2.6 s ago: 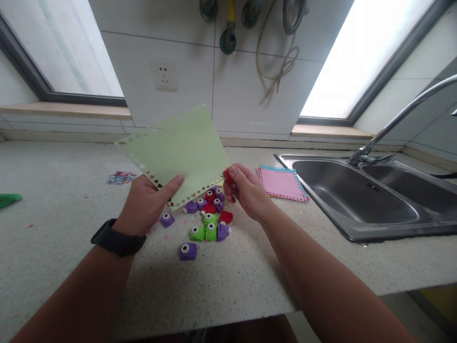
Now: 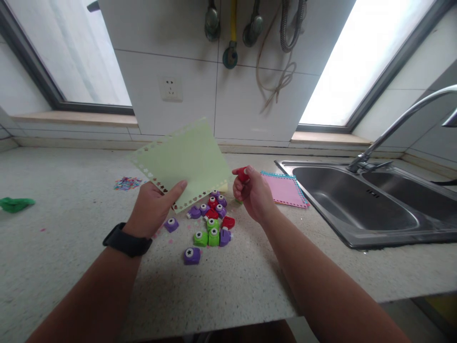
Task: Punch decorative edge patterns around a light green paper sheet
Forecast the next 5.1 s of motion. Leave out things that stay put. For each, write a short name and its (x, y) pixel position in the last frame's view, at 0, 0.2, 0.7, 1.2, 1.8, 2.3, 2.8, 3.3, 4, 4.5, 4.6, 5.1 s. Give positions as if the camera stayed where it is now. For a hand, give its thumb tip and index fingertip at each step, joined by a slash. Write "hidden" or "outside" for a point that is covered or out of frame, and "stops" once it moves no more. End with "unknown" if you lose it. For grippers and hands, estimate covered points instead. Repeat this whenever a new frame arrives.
light green paper sheet: (186, 164) (184, 164) (199, 180) (206, 191) (207, 197) (197, 190) (206, 166) (201, 170) (186, 159) stops
red craft punch: (242, 174) (234, 179) hidden hidden hidden hidden (193, 224) stops
purple craft punch: hidden hidden hidden hidden hidden hidden hidden hidden (212, 198) (212, 198) (212, 198) (221, 200)
left hand: (188, 183)/(186, 175) (185, 181)/(184, 174) (187, 189)/(187, 181) (190, 197)/(192, 189) (189, 195)/(192, 191) (179, 192)/(183, 189) (185, 184)/(186, 202) (190, 187)/(192, 203) (184, 180)/(186, 196) (187, 182)/(190, 198) stops
right hand: (247, 165)/(236, 174) (235, 173)/(231, 184) (220, 204)/(218, 193) (197, 212)/(187, 205) (194, 233)/(184, 224) (223, 183)/(221, 192) (222, 180)/(223, 184) (217, 184)/(218, 188) (220, 193)/(224, 195) (218, 191)/(216, 189) (216, 193)/(217, 193) (226, 204)/(218, 199)

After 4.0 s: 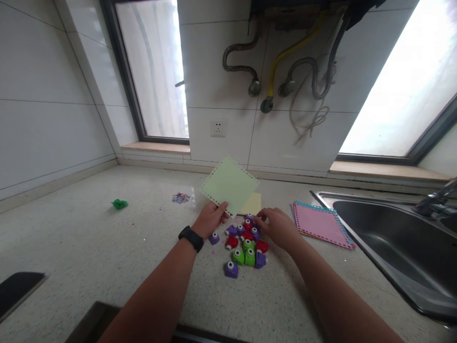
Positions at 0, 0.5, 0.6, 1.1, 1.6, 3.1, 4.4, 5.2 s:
purple craft punch: (251, 220) (251, 220) (251, 220) (258, 225) (270, 198) (258, 215) (245, 224) (242, 226)
left hand: (227, 203)/(227, 216) (230, 205)/(229, 219) (230, 204)/(230, 218) (231, 205)/(230, 219) (236, 209)/(231, 220) (237, 212)/(231, 224) (241, 210)/(233, 230) (242, 210)/(236, 230)
right hand: (255, 219)/(258, 220) (253, 216)/(250, 214) (252, 218)/(251, 218) (260, 229)/(252, 223) (266, 203)/(272, 199) (253, 216)/(248, 216) (242, 219)/(249, 231) (241, 219)/(247, 232)

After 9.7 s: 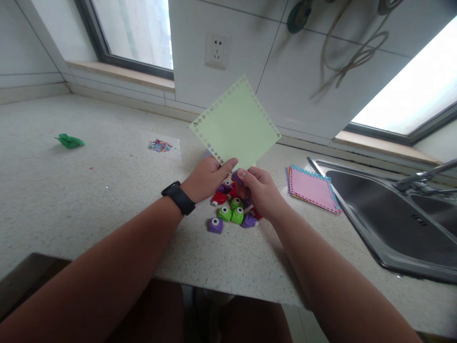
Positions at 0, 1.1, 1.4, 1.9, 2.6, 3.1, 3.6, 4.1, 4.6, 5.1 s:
light green paper sheet: (236, 124) (233, 123) (232, 123) (232, 126) (230, 126) (233, 128) (241, 140) (248, 149) (254, 147) (256, 145)
purple craft punch: (238, 176) (239, 174) (238, 174) (238, 175) (251, 168) (263, 169) (253, 182) stops
left hand: (240, 160)/(224, 180) (239, 160)/(223, 180) (239, 160)/(226, 179) (239, 161)/(227, 179) (236, 156)/(226, 179) (232, 157)/(226, 180) (237, 166)/(233, 173) (231, 160)/(227, 173) (227, 155)/(223, 170) (229, 160)/(225, 175)
right hand: (237, 169)/(242, 185) (239, 168)/(239, 180) (239, 168)/(237, 179) (239, 168)/(239, 180) (254, 160)/(248, 174) (255, 169)/(256, 174) (244, 182)/(249, 184) (275, 161)/(261, 164) (272, 159)/(265, 163) (274, 158)/(269, 167)

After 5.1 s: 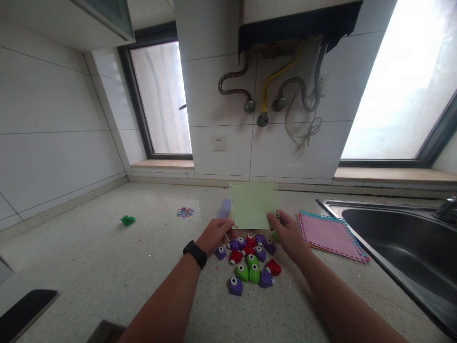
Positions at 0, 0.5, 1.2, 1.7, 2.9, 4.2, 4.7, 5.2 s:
light green paper sheet: (253, 206) (253, 205) (245, 209) (231, 199) (230, 195) (233, 200) (234, 198) (237, 200)
purple craft punch: (260, 252) (260, 252) (260, 252) (260, 252) (266, 216) (262, 220) (260, 221) (257, 222)
left hand: (235, 221)/(235, 234) (237, 227)/(235, 237) (233, 221)/(227, 233) (227, 215)/(226, 225) (230, 214)/(226, 220) (238, 223)/(238, 234) stops
right hand: (269, 214)/(269, 222) (269, 215)/(267, 218) (265, 217)/(260, 214) (265, 229)/(264, 231) (265, 219)/(269, 216) (260, 228)/(263, 216) (258, 229)/(261, 219) (256, 226)/(256, 221)

